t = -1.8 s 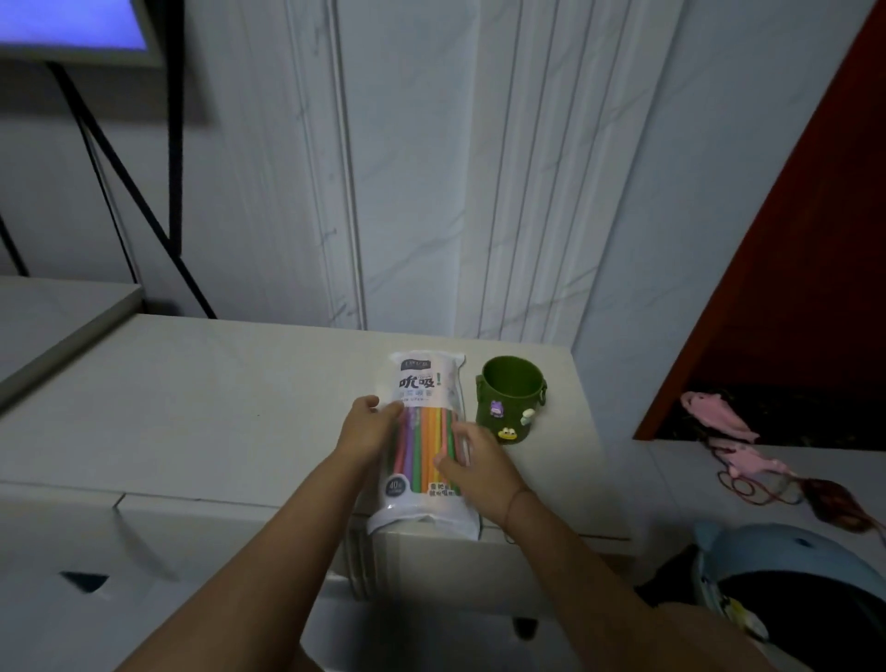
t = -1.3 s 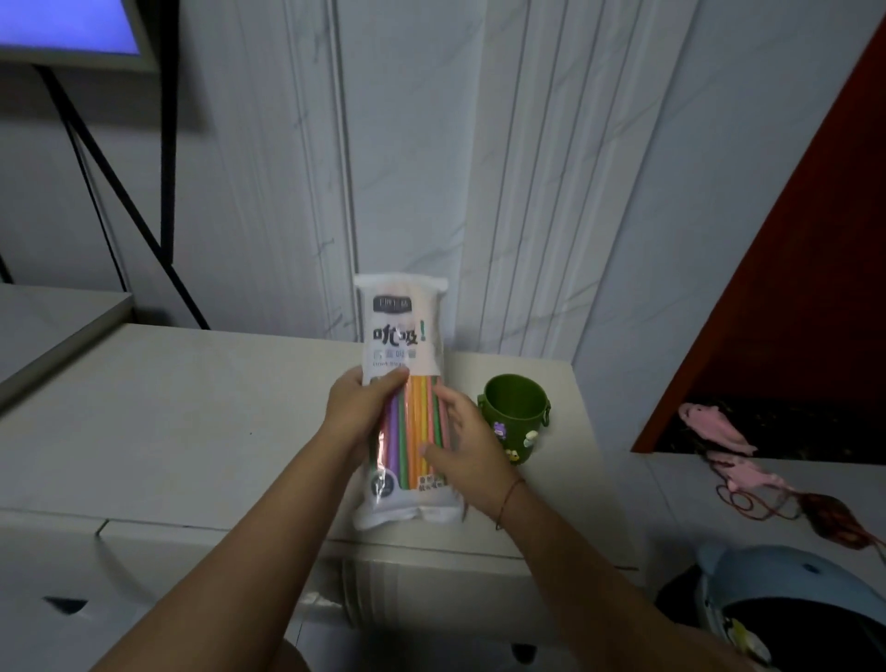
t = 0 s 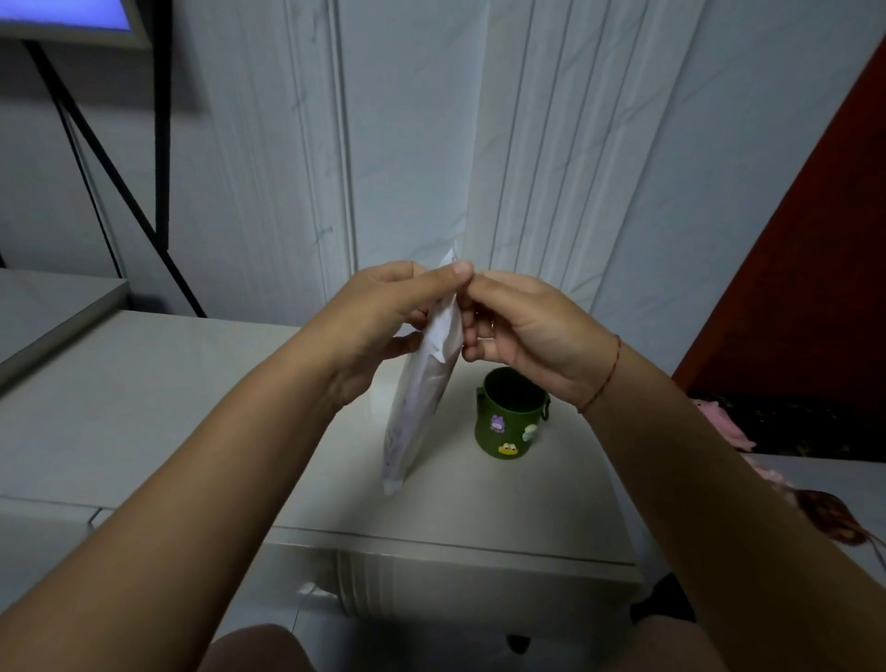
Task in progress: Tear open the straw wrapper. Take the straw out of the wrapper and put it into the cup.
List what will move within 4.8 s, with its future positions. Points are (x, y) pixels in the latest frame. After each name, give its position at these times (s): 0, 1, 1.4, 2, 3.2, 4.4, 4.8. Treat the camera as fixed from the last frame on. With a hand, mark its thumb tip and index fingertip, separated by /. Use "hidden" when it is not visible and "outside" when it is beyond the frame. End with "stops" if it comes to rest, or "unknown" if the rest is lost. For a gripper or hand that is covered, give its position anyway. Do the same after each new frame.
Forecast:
white plastic straw package: (422, 381) (429, 376) (428, 369) (433, 357) (435, 365) (366, 305) (354, 334)
left hand: (472, 269)/(443, 295) (471, 278)/(474, 298) (463, 291)/(469, 305) (401, 273)/(406, 283) (433, 346)/(515, 392) (437, 349)/(419, 316) (415, 353)/(401, 330)
right hand: (456, 274)/(439, 293) (459, 271)/(444, 307) (470, 289)/(470, 311) (515, 300)/(514, 314) (530, 315)/(510, 320) (523, 363)/(496, 355) (506, 363)/(492, 358)

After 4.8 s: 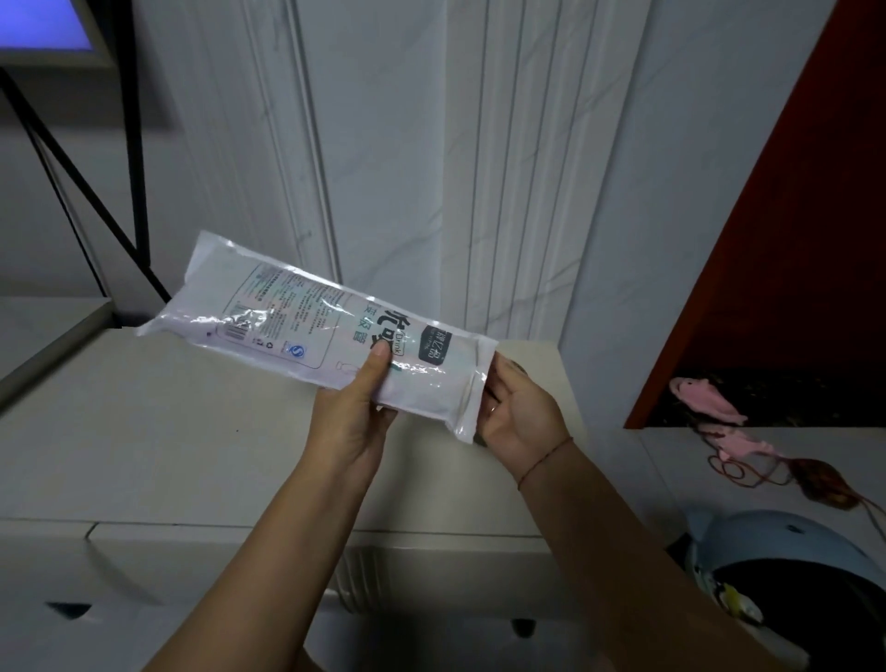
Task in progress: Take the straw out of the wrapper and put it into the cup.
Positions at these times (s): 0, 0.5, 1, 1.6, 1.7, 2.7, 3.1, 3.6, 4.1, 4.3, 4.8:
white plastic straw package: (325, 333) (312, 338) (316, 343) (301, 294) (301, 313) (299, 369) (344, 379) (314, 380) (321, 385) (323, 385) (300, 380)
bunch of red, blue and green straws: hidden hidden hidden hidden (485, 393) (466, 356) (479, 356) (479, 347) (485, 356) (491, 354) (499, 349)
left hand: (391, 348)/(379, 327) (375, 338)/(368, 327) (372, 336)/(363, 328) (394, 327)/(367, 302) (378, 331)/(354, 310) (349, 350)/(337, 341) (379, 357)/(369, 350) (353, 358)/(344, 349) (363, 362)/(355, 355) (367, 363)/(357, 355) (346, 356)/(336, 348)
right hand: (483, 352)/(469, 348) (489, 343)/(467, 354) (468, 361)/(462, 362) (482, 351)/(454, 337) (487, 355)/(463, 338) (514, 347)/(510, 348) (482, 352)/(481, 342) (537, 333)/(526, 331) (595, 334)/(496, 333) (568, 340)/(494, 331) (543, 336)/(529, 341)

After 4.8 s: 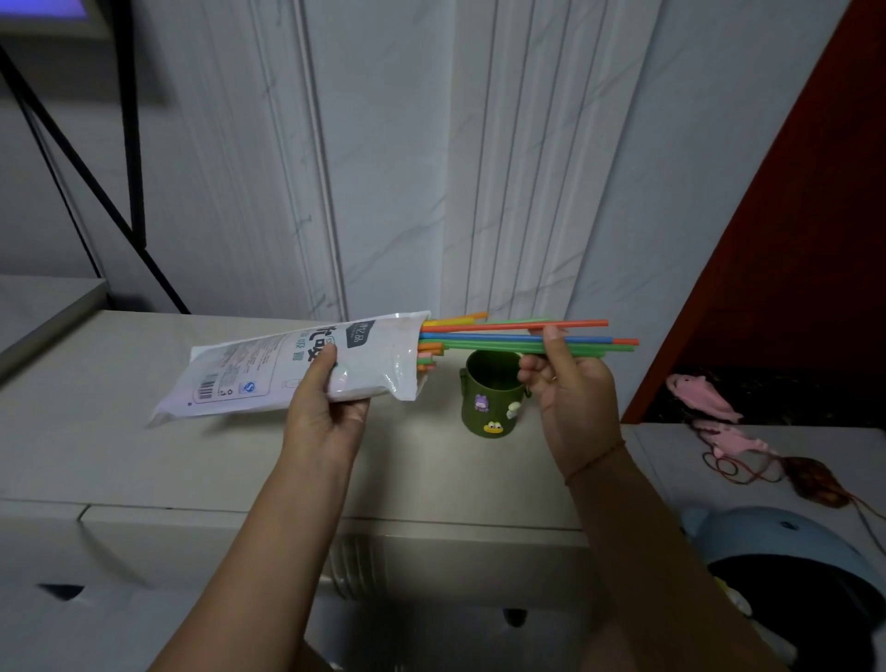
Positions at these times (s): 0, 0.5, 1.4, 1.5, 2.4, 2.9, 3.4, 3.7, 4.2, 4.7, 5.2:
white plastic straw package: (298, 366) (298, 368) (282, 372) (285, 371) (315, 369) (344, 383) (302, 388) (324, 390) (323, 388) (297, 392) (267, 390)
bunch of red, blue and green straws: (501, 338) (533, 339) (628, 322) (640, 320) (567, 333) (576, 341) stops
bunch of mostly orange straws: hidden hidden hidden hidden hidden (501, 376) (488, 382) (505, 377) (509, 368) (529, 355) (624, 326)
left hand: (346, 342)/(335, 334) (348, 345)/(336, 339) (331, 347)/(324, 342) (336, 347)/(328, 341) (364, 347)/(353, 338) (394, 367)/(382, 354) (355, 367)/(345, 358) (376, 372)/(366, 360) (374, 369)/(361, 359) (349, 367)/(335, 362) (325, 363)/(313, 357)
right hand: (546, 326)/(532, 331) (553, 318)/(538, 322) (635, 300)/(628, 308) (645, 296)/(636, 304) (531, 347)/(534, 352) (521, 358)/(503, 368) (540, 368)/(531, 371) (515, 359)/(504, 358) (521, 350)/(508, 345) (545, 334)/(546, 339) (643, 297)/(641, 301)

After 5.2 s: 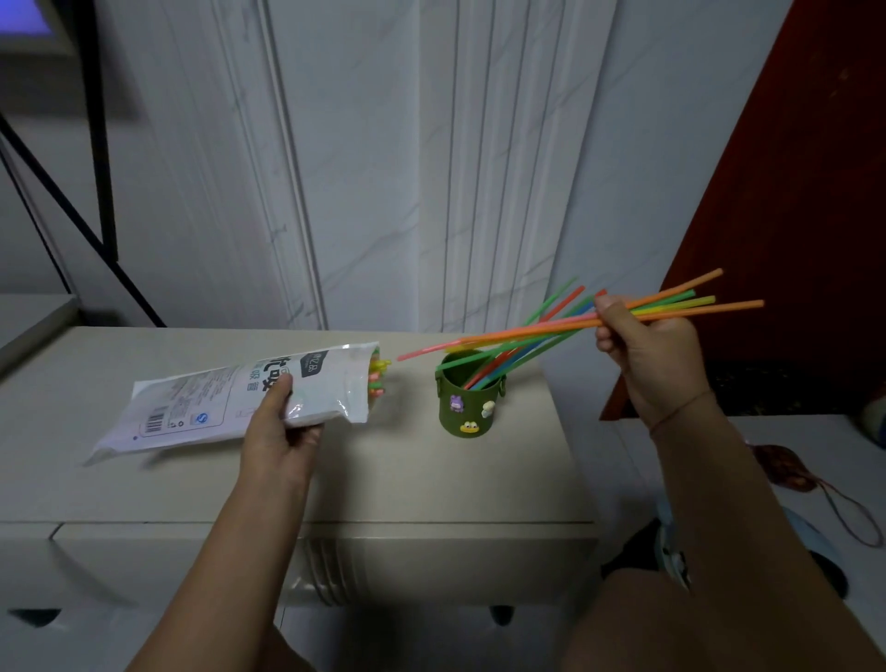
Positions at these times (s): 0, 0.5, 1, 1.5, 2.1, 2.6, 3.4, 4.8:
white plastic straw package: (242, 399) (268, 382) (277, 376) (287, 380) (303, 384) (313, 383) (328, 381) (293, 392)
bunch of mostly orange straws: (581, 323) (642, 309) (624, 308) (530, 326) stops
left hand: (300, 370)/(289, 365) (326, 355)/(314, 351) (339, 351)/(329, 344) (342, 360)/(329, 353) (353, 365)/(340, 359) (363, 365)/(346, 354) (377, 368)/(363, 356) (345, 371)/(334, 362)
right hand: (602, 296)/(599, 299) (651, 279)/(648, 286) (622, 278)/(617, 289) (522, 309)/(529, 305) (531, 327)/(523, 334) (505, 359)/(505, 364) (462, 379)/(457, 367) (476, 382)/(467, 380)

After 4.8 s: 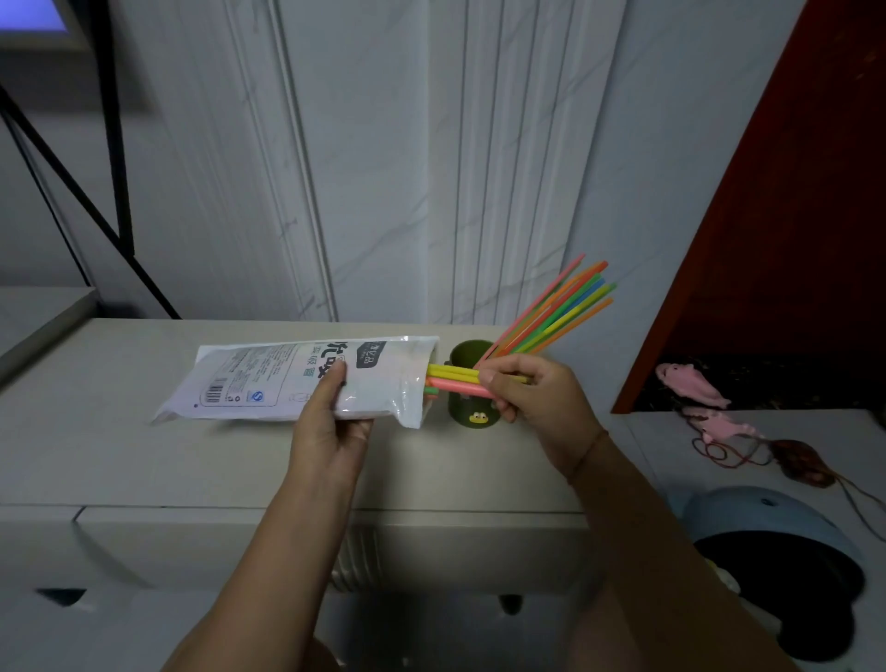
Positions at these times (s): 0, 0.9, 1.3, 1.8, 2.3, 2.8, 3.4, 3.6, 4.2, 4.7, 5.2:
white plastic straw package: (305, 381) (313, 390) (307, 392) (307, 389) (322, 391) (329, 391) (330, 393) (316, 397) (299, 396) (310, 397) (317, 394)
bunch of yellow and green straws: (464, 374) (473, 378) (465, 371) (474, 376) (487, 368) (500, 369) (522, 357) (544, 348) (582, 313) (544, 335) (548, 336)
bunch of pink and orange straws: (455, 388) (464, 398) (452, 395) (451, 415) (467, 410) (472, 411) (473, 410) (461, 406) (447, 399) (454, 401) (461, 396)
left hand: (355, 361)/(344, 351) (363, 377)/(352, 367) (354, 376)/(342, 368) (350, 376)/(339, 364) (366, 377)/(353, 367) (373, 377)/(359, 367) (376, 379)/(360, 368) (364, 381)/(349, 372) (351, 376)/(338, 370) (359, 377)/(347, 371) (363, 374)/(350, 367)
right hand: (485, 372)/(476, 370) (501, 355)/(487, 362) (512, 364)/(504, 366) (523, 361)/(519, 365) (510, 351)/(496, 348) (485, 365)/(476, 354) (486, 358)/(479, 353) (513, 341)/(505, 343) (543, 317)/(546, 320) (541, 329)/(542, 337) (529, 375)/(517, 395)

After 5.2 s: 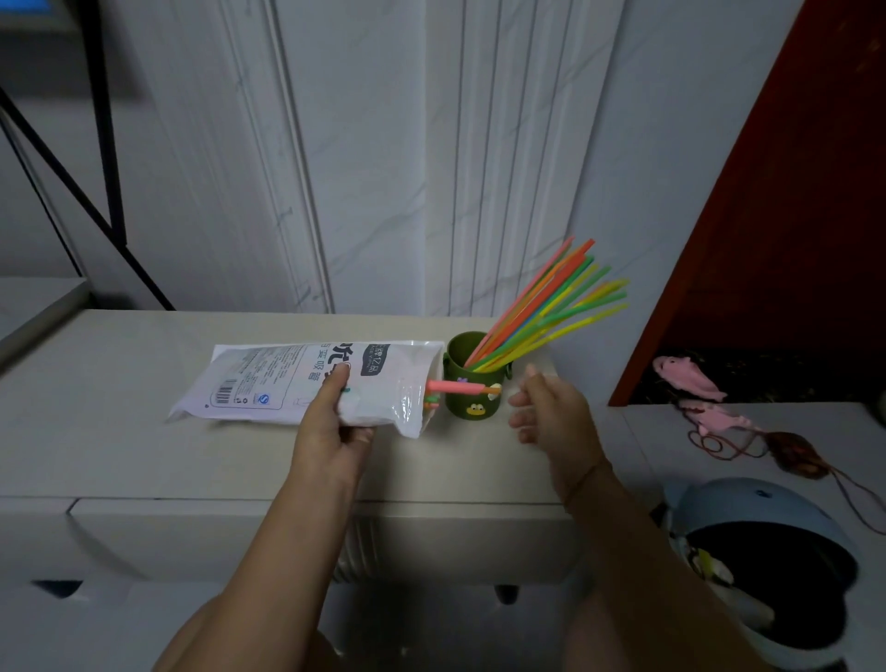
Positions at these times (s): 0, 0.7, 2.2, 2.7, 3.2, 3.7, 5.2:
white plastic straw package: (313, 385) (327, 382) (291, 391) (310, 391) (281, 387) (287, 388) (323, 378)
bunch of pink and orange straws: (458, 388) (465, 389) (509, 359) (520, 357) (595, 346) (539, 322) (543, 322)
left hand: (359, 365)/(346, 358) (363, 358)/(362, 353) (346, 374)/(334, 369) (357, 376)/(345, 366) (334, 370)/(321, 367) (339, 371)/(327, 367) (371, 362)/(360, 355)
right hand: (527, 367)/(514, 387) (442, 414)/(444, 373) (592, 332)/(576, 343) (517, 348)/(505, 357) (597, 337)/(583, 340) (519, 322)/(517, 336) (453, 390)/(451, 374)

